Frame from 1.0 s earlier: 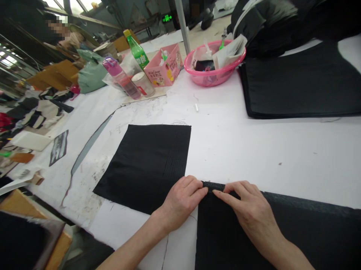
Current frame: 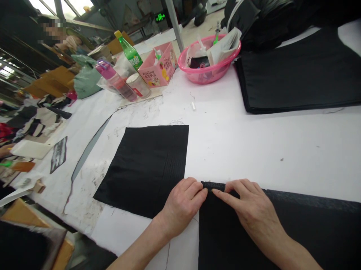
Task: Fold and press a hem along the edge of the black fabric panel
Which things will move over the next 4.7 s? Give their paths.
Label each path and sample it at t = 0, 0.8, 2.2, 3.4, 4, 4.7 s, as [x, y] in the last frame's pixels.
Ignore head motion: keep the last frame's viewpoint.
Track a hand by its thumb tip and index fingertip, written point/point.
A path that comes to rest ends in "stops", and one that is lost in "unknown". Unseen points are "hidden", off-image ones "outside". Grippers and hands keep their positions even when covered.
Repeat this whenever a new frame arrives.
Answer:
black fabric panel with hem: [282, 244] [287, 251] [296, 261] [302, 264] [304, 267] [303, 267]
left hand: [203, 194]/[209, 193] [201, 198]/[205, 192] [210, 207]/[218, 193] [222, 207]/[235, 195] [229, 207]/[245, 196] [239, 211]/[259, 200]
right hand: [231, 195]/[216, 191] [227, 198]/[215, 190] [240, 200]/[225, 192] [260, 205]/[244, 196] [282, 208]/[262, 199] [300, 211]/[277, 202]

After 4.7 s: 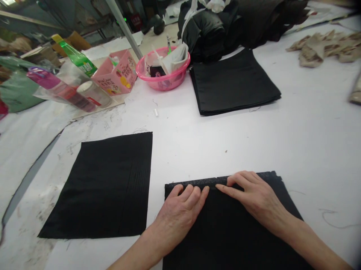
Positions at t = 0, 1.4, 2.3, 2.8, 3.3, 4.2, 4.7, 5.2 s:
left hand: [194, 202]/[208, 188] [209, 196]/[223, 186] [216, 196]/[233, 185] [223, 196]/[241, 184] [229, 196]/[247, 184] [244, 194]/[260, 182] [254, 194]/[266, 182] [260, 194]/[271, 183]
right hand: [233, 189]/[219, 186] [242, 189]/[230, 185] [257, 189]/[243, 183] [265, 189]/[250, 184] [271, 189]/[257, 184] [291, 189]/[273, 183] [293, 188]/[274, 181] [296, 187]/[279, 179]

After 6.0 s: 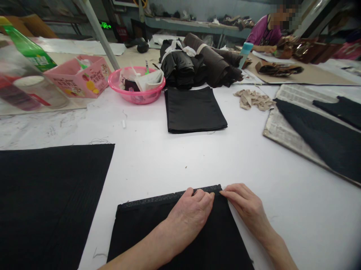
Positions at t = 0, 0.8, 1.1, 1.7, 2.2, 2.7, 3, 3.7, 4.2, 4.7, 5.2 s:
left hand: [207, 205]/[214, 194] [213, 205]/[218, 196] [213, 205]/[218, 196] [214, 204]/[219, 197] [213, 205]/[219, 196] [211, 209]/[220, 195] [208, 216]/[220, 195] [207, 220]/[222, 194] [211, 216]/[220, 197] [215, 216]/[225, 194] [206, 239]/[211, 221]
right hand: [229, 196]/[222, 193] [232, 196]/[225, 192] [231, 197]/[224, 194] [233, 197]/[224, 192] [231, 197]/[225, 191] [232, 198]/[225, 192] [234, 194]/[228, 189] [235, 193]/[227, 189] [235, 194]/[228, 189] [235, 193]/[231, 184] [239, 194]/[235, 192]

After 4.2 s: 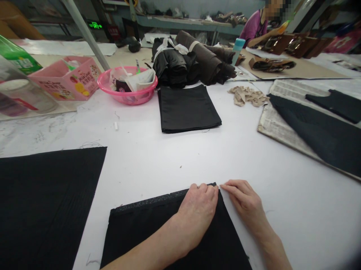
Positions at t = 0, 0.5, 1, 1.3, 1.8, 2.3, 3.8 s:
black fabric panel with hem: [172, 243] [171, 239] [172, 249] outside outside outside outside
left hand: [206, 215]/[215, 195] [210, 215]/[220, 192] [200, 238]/[206, 219] outside/[180, 249] outside/[152, 255] outside/[152, 256] [149, 238]/[148, 233]
right hand: [230, 191]/[222, 187] [229, 190]/[225, 182] [233, 191]/[229, 190] [215, 203]/[216, 201] [199, 203]/[197, 203] [185, 206]/[183, 207] [186, 240]/[184, 227]

